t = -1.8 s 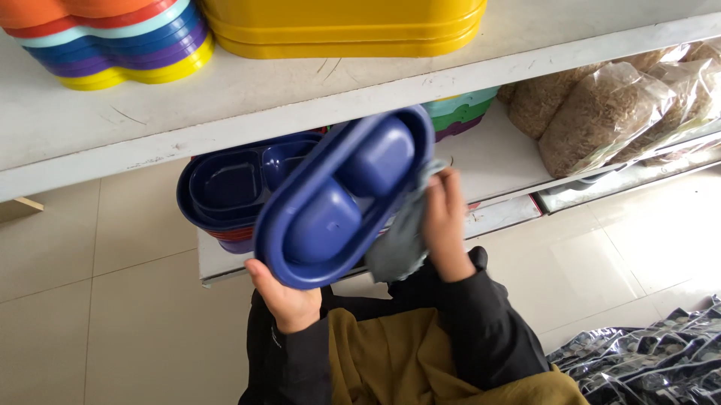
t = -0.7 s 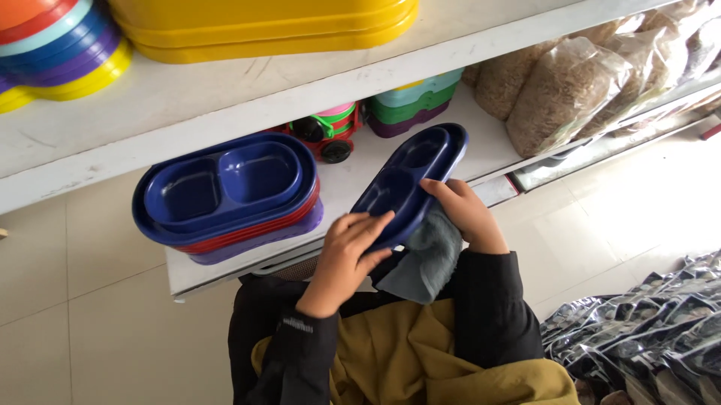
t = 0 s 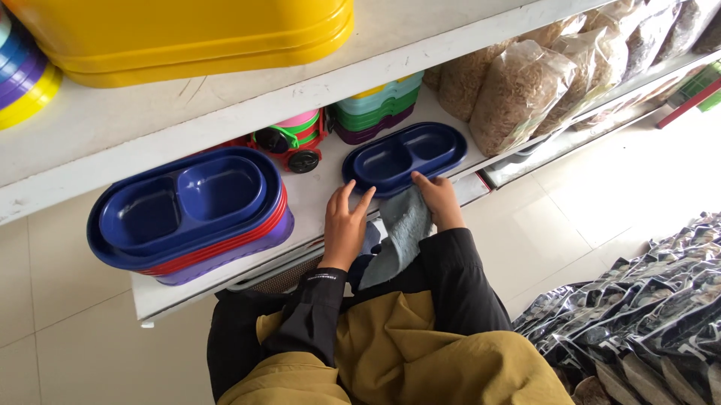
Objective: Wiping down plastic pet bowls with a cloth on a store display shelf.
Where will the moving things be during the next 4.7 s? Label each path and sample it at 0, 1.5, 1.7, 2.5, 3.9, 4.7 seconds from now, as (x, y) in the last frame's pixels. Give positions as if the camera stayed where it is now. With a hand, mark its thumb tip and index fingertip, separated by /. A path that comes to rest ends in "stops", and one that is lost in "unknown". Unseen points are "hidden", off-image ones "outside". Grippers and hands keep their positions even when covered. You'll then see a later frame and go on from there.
grey-blue cleaning cloth: (400, 231) (431, 228) (429, 225) (356, 221) (325, 242) (260, 259)
navy blue double pet bowl: (404, 159) (405, 160) (405, 162) (387, 168) stops
navy blue double pet bowl: (185, 205) (185, 205) (185, 205) (185, 205) (233, 202) (283, 207)
left hand: (362, 208)/(372, 187) (380, 229)/(382, 201) (380, 230)/(380, 201) (306, 221)/(305, 200) (97, 282)/(132, 244) (238, 243)/(227, 225)
right hand: (410, 173)/(414, 185) (439, 201)/(436, 174) (437, 202)/(436, 177) (345, 185)/(348, 185) (299, 204)/(290, 196) (265, 231)/(270, 221)

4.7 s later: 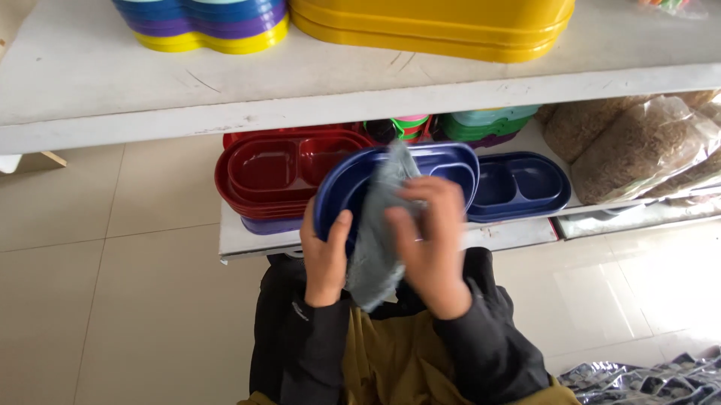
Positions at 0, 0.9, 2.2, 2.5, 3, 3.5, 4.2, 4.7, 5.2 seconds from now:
grey-blue cleaning cloth: (380, 231) (395, 190) (402, 196) (413, 176) (421, 258) (468, 210) (438, 224) (419, 219) (436, 216)
navy blue double pet bowl: (394, 191) (378, 190) (348, 183) (345, 186) (347, 197) (361, 215) (384, 225) (383, 225) (374, 216)
left hand: (354, 210)/(343, 191) (311, 209)/(323, 186) (250, 221)/(257, 189) (257, 213)/(263, 182) (252, 224)/(259, 197) (295, 219)/(309, 206) (341, 227)/(351, 219) (345, 223)/(359, 219) (302, 241)/(313, 218)
right hand: (390, 207)/(402, 199) (375, 208)/(349, 193) (403, 206)/(391, 177) (410, 197)/(380, 199) (425, 236)/(396, 225) (477, 221)/(489, 169) (440, 214)/(451, 183) (418, 211)/(409, 193) (430, 189)/(432, 175)

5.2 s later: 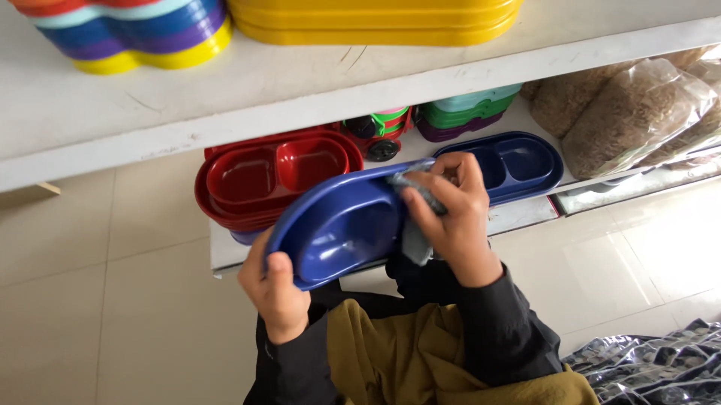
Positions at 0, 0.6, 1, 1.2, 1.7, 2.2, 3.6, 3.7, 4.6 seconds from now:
grey-blue cleaning cloth: (416, 214) (386, 194) (422, 228) (424, 225) (442, 193) (380, 267) (338, 313) (344, 307) (353, 234)
navy blue double pet bowl: (354, 220) (363, 219) (325, 208) (336, 201) (392, 226) (321, 202) (227, 205) (235, 205) (288, 206)
left hand: (277, 257)/(293, 230) (301, 251)/(314, 223) (228, 272)/(253, 235) (227, 271)/(248, 220) (369, 247)/(366, 221) (298, 236)/(296, 208) (215, 236)/(210, 215) (220, 232)/(212, 210) (249, 227)/(250, 200)
right hand: (407, 187)/(408, 172) (388, 199)/(374, 183) (427, 166)/(416, 159) (446, 158)/(439, 149) (439, 189)/(431, 175) (387, 197)/(370, 187) (324, 296)/(305, 272) (332, 290)/(298, 271) (367, 249)/(349, 262)

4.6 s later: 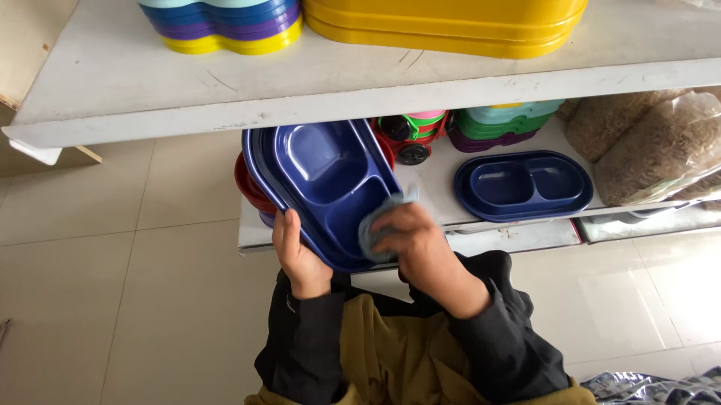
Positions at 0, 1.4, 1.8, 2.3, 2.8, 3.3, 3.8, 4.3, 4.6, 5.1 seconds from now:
grey-blue cleaning cloth: (383, 225) (392, 239) (464, 199) (392, 201) (406, 175) (409, 249) (464, 257) (424, 209) (386, 243) (410, 242)
navy blue double pet bowl: (324, 191) (383, 202) (396, 203) (381, 201) (386, 202) (393, 202) (405, 205) (425, 189) (413, 204) (422, 211)
left hand: (287, 207)/(289, 181) (345, 208)/(351, 184) (367, 209)/(370, 183) (349, 209)/(362, 191) (362, 210)/(370, 188) (355, 214)/(364, 195) (342, 216)/(361, 200) (305, 207)/(352, 179) (359, 227)/(354, 206) (344, 221)/(363, 246)
right hand: (395, 241)/(377, 252) (387, 240)/(387, 208) (505, 180)/(540, 164) (396, 205)/(386, 182) (414, 196)/(404, 167) (398, 243)/(390, 215) (436, 213)/(447, 162) (427, 227)/(423, 214) (373, 294)/(374, 244) (407, 217)/(411, 200)

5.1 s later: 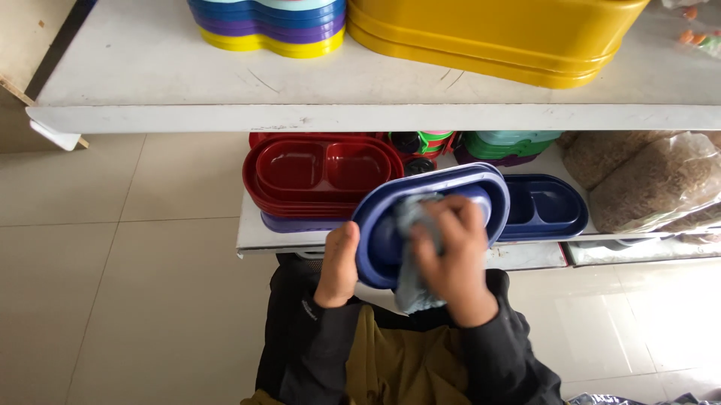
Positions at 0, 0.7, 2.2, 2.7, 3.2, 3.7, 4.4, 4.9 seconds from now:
grey-blue cleaning cloth: (417, 253) (448, 210) (420, 229) (414, 230) (437, 237) (473, 223) (427, 227) (375, 261)
navy blue double pet bowl: (429, 223) (392, 212) (410, 218) (454, 226) (434, 234) (416, 235) (378, 189) (408, 183)
left hand: (350, 225)/(366, 252) (313, 224)/(336, 233) (333, 225)/(354, 237) (379, 237)/(377, 265) (372, 244)/(376, 274) (339, 243)/(350, 269) (297, 214)/(322, 188) (343, 230)/(364, 228)
right hand: (417, 228)/(422, 211) (469, 185)/(475, 181) (428, 240)/(445, 176) (415, 238)/(427, 215) (437, 222)/(451, 203) (493, 182)/(501, 179) (440, 211)/(447, 195) (369, 269)/(374, 260)

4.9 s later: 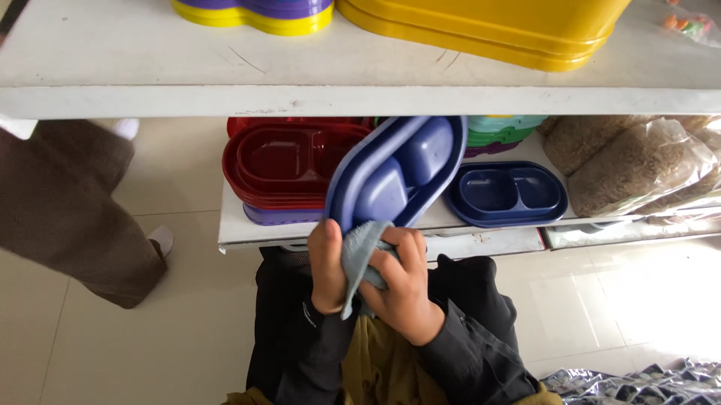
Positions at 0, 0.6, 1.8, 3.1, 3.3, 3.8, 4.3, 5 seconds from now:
grey-blue cleaning cloth: (363, 259) (487, 225) (538, 301) (473, 256) (516, 266) (513, 264) (516, 268) (418, 237)
navy blue double pet bowl: (394, 178) (454, 219) (503, 196) (498, 189) (501, 189) (497, 187) (492, 190) (501, 185)
left hand: (328, 227)/(350, 224) (405, 307)/(433, 261) (368, 194)/(378, 177) (454, 227)/(447, 207) (463, 233)/(449, 209) (462, 242)/(449, 212) (459, 242)/(453, 216) (304, 187)/(307, 165)
right hand: (356, 267)/(362, 257) (494, 209)/(508, 197) (565, 269)/(582, 226) (469, 241)/(472, 200) (521, 240)/(551, 200) (511, 228)/(536, 208) (514, 233)/(527, 216) (401, 191)/(392, 167)

